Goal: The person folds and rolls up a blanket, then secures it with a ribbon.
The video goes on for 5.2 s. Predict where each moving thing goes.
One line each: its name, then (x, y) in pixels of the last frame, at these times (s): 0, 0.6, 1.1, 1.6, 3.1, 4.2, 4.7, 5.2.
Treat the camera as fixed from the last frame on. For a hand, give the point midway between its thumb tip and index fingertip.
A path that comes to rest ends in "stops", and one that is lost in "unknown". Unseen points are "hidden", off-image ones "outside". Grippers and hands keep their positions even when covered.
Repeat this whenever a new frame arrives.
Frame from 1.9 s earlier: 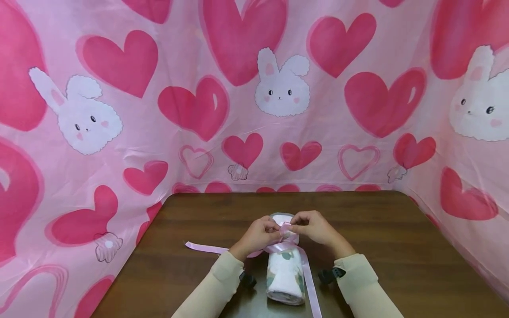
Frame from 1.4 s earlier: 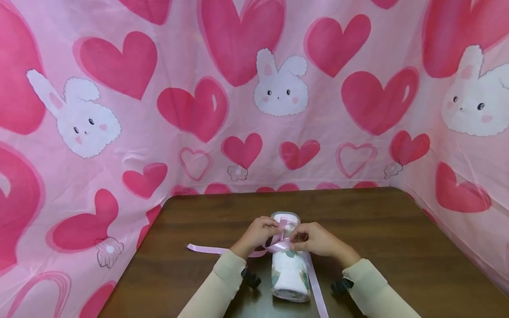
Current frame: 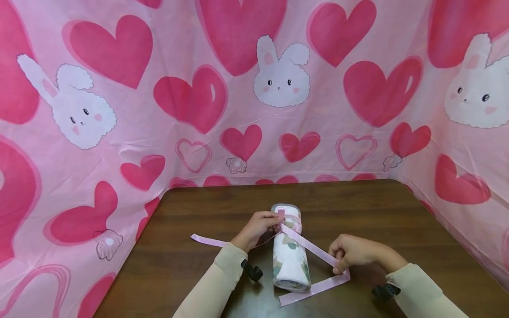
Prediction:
right hand: (336, 274) (384, 281) (356, 254) (296, 235) (292, 227) (290, 233) (290, 222) (289, 217)

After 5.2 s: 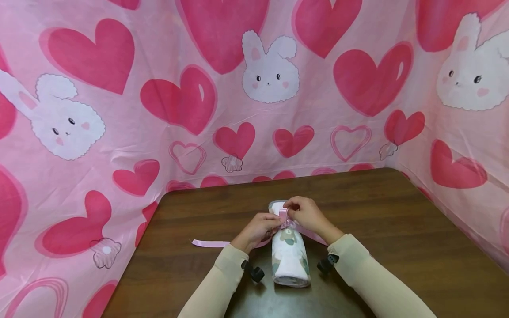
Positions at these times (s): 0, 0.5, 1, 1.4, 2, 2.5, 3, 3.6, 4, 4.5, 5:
left hand: (285, 224) (280, 220) (269, 221) (270, 223) (274, 216) (272, 216) (266, 218) (262, 221) (260, 223) (258, 233) (256, 234)
right hand: (286, 213) (291, 206) (301, 208) (299, 210) (286, 209) (297, 210) (307, 216) (314, 214) (315, 216) (318, 224) (320, 226)

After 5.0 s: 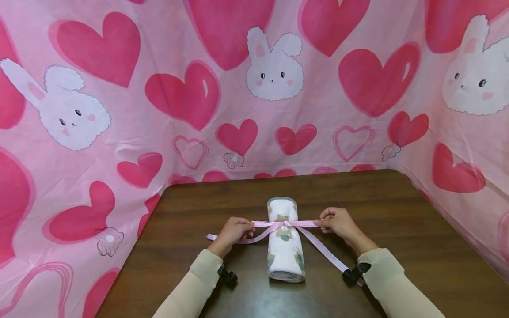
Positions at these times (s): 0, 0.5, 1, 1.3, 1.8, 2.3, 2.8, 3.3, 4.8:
left hand: (255, 229) (254, 228) (250, 209) (250, 228) (261, 247) (231, 259) (213, 244) (224, 240) (272, 266)
right hand: (319, 224) (318, 224) (319, 198) (318, 225) (313, 244) (346, 266) (366, 272) (350, 256) (297, 207)

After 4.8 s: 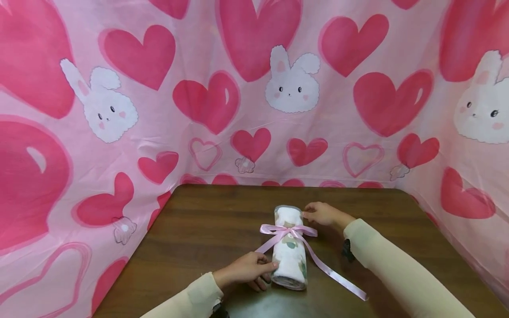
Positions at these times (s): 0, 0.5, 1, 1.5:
left hand: (275, 270) (282, 269) (280, 260) unknown
right hand: (303, 216) (294, 213) (293, 209) unknown

